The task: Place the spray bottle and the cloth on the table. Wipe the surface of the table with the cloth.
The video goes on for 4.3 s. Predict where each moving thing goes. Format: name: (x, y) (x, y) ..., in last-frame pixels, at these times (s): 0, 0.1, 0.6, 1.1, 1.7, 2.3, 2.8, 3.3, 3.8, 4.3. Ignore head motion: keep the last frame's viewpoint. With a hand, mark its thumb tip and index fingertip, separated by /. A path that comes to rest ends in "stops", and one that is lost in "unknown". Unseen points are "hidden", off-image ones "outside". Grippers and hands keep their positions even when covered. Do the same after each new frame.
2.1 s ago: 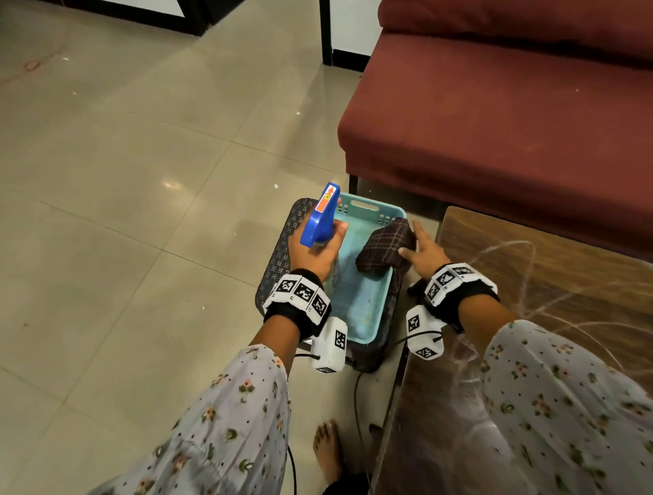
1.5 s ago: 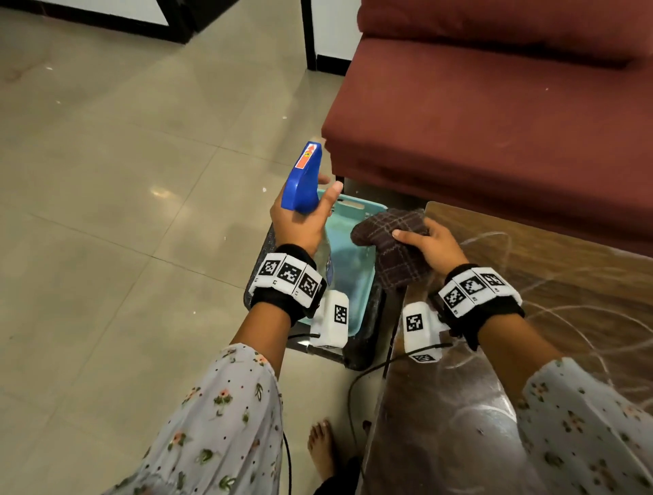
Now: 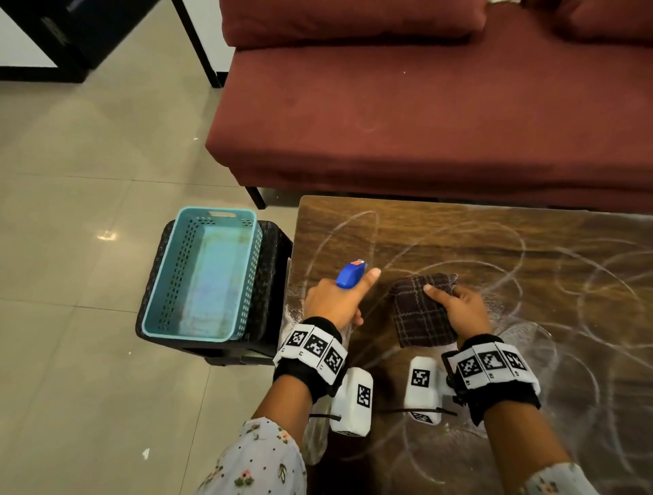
spray bottle with blue trigger head: (350, 276) (350, 276) (334, 267) (333, 256) (291, 230) (269, 202) (276, 197) (259, 203) (268, 203) (264, 214)
dark plaid cloth: (422, 309) (424, 310) (422, 309) (420, 307) (406, 269) (319, 243) (486, 238) (324, 204) (324, 229) (459, 260)
left hand: (375, 267)/(361, 306) (377, 270)/(363, 303) (360, 257)/(350, 286) (359, 249)/(344, 279) (311, 218)/(300, 249) (286, 190)/(279, 222) (293, 191)/(289, 215) (276, 194)/(273, 218) (286, 196)/(281, 221) (281, 206)/(277, 232)
right hand: (421, 287)/(426, 291) (422, 286)/(427, 291) (420, 286)/(424, 290) (411, 277)/(426, 291) (379, 273)/(394, 250) (295, 267)/(291, 235) (456, 235)/(482, 220) (302, 221)/(308, 186) (304, 250)/(303, 220) (439, 264)/(461, 241)

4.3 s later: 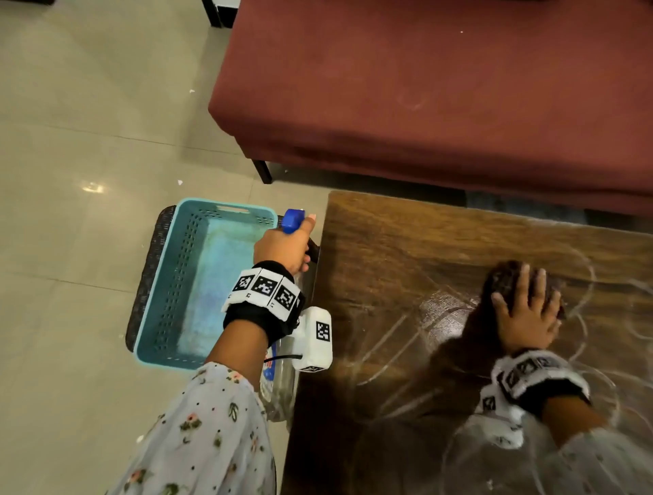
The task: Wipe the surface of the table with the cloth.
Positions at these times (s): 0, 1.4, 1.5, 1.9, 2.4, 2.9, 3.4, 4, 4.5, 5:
spray bottle with blue trigger head: (292, 220) (281, 324) (262, 332) (240, 356) (286, 361) (233, 362) (324, 399) (248, 441) (257, 484) outside
dark plaid cloth: (520, 290) (454, 364) (393, 349) (335, 395) (537, 484) (339, 360) (542, 460) (405, 477) outside outside
left hand: (314, 212)/(307, 246) (306, 313)/(301, 349) (287, 318)/(282, 356) (265, 346)/(259, 383) (309, 354)/(300, 393) (258, 352)/(250, 389) (348, 392)/(336, 429) (273, 428)/(265, 468) (281, 476)/outside (256, 494)/outside
right hand: (495, 292)/(524, 266) (422, 378)/(446, 340) (363, 369)/(379, 325) (314, 432)/(310, 384) (503, 484)/(546, 463) (304, 386)/(320, 340) (515, 482)/(534, 435) (363, 487)/(396, 448) outside outside

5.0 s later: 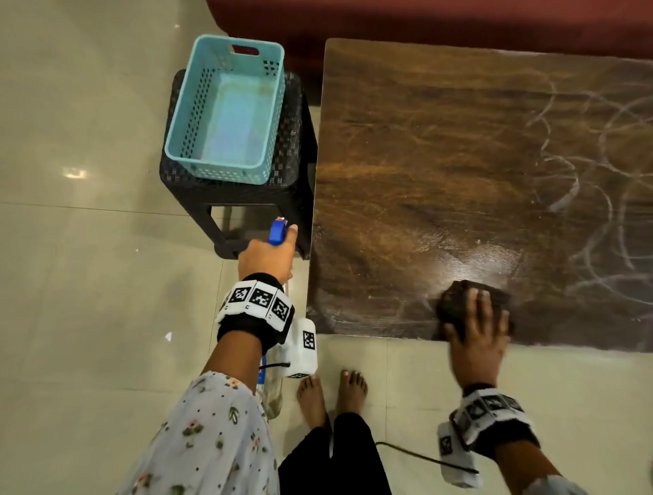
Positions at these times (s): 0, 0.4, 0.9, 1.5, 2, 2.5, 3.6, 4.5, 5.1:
spray bottle with blue trigger head: (278, 232) (245, 242) (286, 240) (253, 243) (383, 235) (584, 219) outside outside (574, 49)
dark plaid cloth: (474, 309) (323, 299) (522, 323) (337, 299) (512, 322) outside outside outside (627, 79)
left hand: (295, 216)/(289, 253) (261, 232)/(256, 262) (304, 229)/(298, 260) (271, 234)/(267, 259) (406, 226)/(393, 254) (614, 215)/(586, 230) outside/(641, 137) outside (596, 36)/(580, 76)
right hand: (445, 324)/(465, 296) (308, 334)/(300, 294) (505, 341)/(518, 312) (325, 333)/(316, 293) (510, 350)/(499, 317) outside outside outside (599, 91)/(612, 64)

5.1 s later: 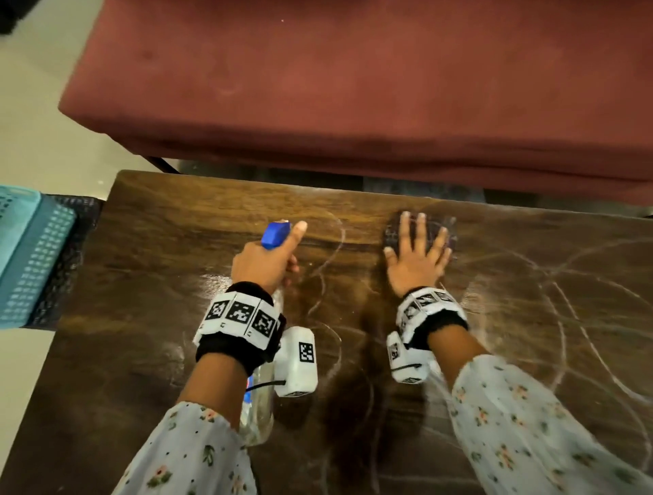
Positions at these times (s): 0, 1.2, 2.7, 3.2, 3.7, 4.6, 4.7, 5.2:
spray bottle with blue trigger head: (274, 235) (215, 202) (184, 261) (259, 267) (181, 292) (223, 360) (207, 359) (144, 351)
dark plaid cloth: (419, 234) (383, 199) (278, 286) (547, 346) (326, 321) (564, 468) (509, 444) (292, 330)
left hand: (300, 220)/(295, 259) (238, 183)/(235, 223) (211, 241)/(210, 280) (284, 254)/(277, 294) (204, 276)/(207, 311) (254, 343)/(247, 383) (236, 341)/(230, 382) (178, 331)/(173, 364)
right hand: (387, 245)/(405, 213) (366, 217)/(374, 178) (276, 318)/(248, 280) (527, 367)/(539, 326) (309, 347)/(305, 305) (524, 465)/(566, 439) (470, 442)/(512, 416) (288, 361)/(265, 321)

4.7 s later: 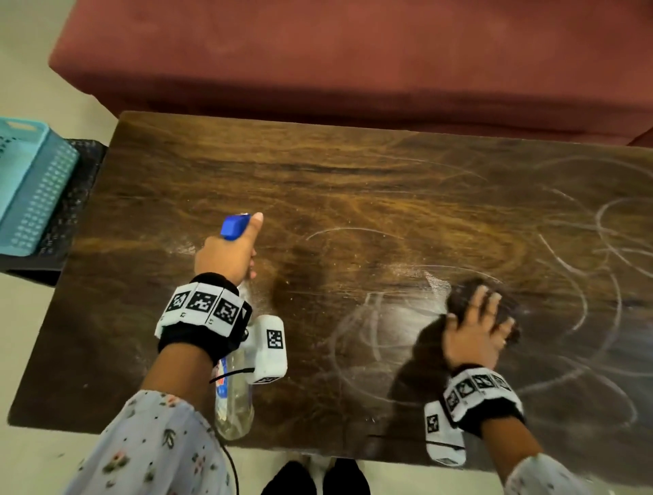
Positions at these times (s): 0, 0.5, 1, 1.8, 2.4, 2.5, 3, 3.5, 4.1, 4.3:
spray bottle with blue trigger head: (235, 227) (179, 222) (262, 222) (202, 262) (264, 274) (249, 274) (203, 296) (289, 319) (194, 356) (187, 369)
dark plaid cloth: (482, 310) (298, 235) (504, 268) (304, 306) (530, 385) (499, 384) (296, 348) (542, 385) (323, 387) (289, 403)
left hand: (260, 211)/(254, 250) (208, 205)/(202, 239) (288, 209)/(279, 247) (232, 247)/(229, 281) (290, 261)/(284, 288) (273, 261)/(269, 296) (230, 281)/(227, 312) (317, 305)/(307, 336) (225, 339)/(223, 369) (218, 350)/(215, 383)
right hand: (451, 316)/(483, 290) (294, 264)/(273, 227) (501, 296)/(495, 256) (309, 340)/(281, 302) (513, 401)/(537, 373) (478, 394)/(506, 370) (283, 399)/(264, 359) (533, 408)/(531, 377) (295, 427)/(295, 384) (292, 471)/(266, 424)

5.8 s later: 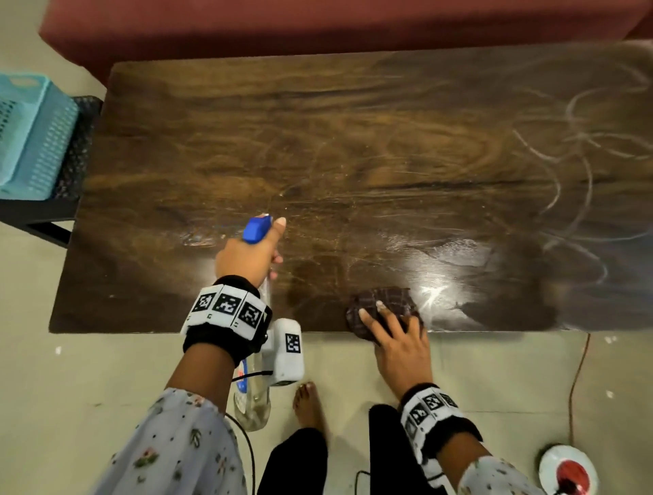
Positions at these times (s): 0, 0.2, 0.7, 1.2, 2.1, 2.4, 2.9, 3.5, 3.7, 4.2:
spray bottle with blue trigger head: (257, 229) (342, 226) (534, 185) (557, 113) (612, 74) (638, 61) (608, 53) (492, 34) (487, 29) (518, 21)
dark plaid cloth: (383, 311) (476, 314) outside outside outside outside (648, 103) (519, 85) (486, 84) outside
left hand: (283, 214)/(282, 246) (369, 213)/(364, 238) (566, 168)/(551, 206) (582, 98)/(572, 124) outside/(611, 90) outside/(615, 99) (646, 37)/(608, 82) (513, 18)/(502, 58) (507, 15)/(496, 50) (541, 5)/(524, 42)
right hand: (380, 355)/(366, 313) (471, 346)/(465, 310) outside outside outside outside (640, 113)/outside (490, 103)/(488, 71) (470, 109)/(456, 82) (642, 60)/(652, 36)

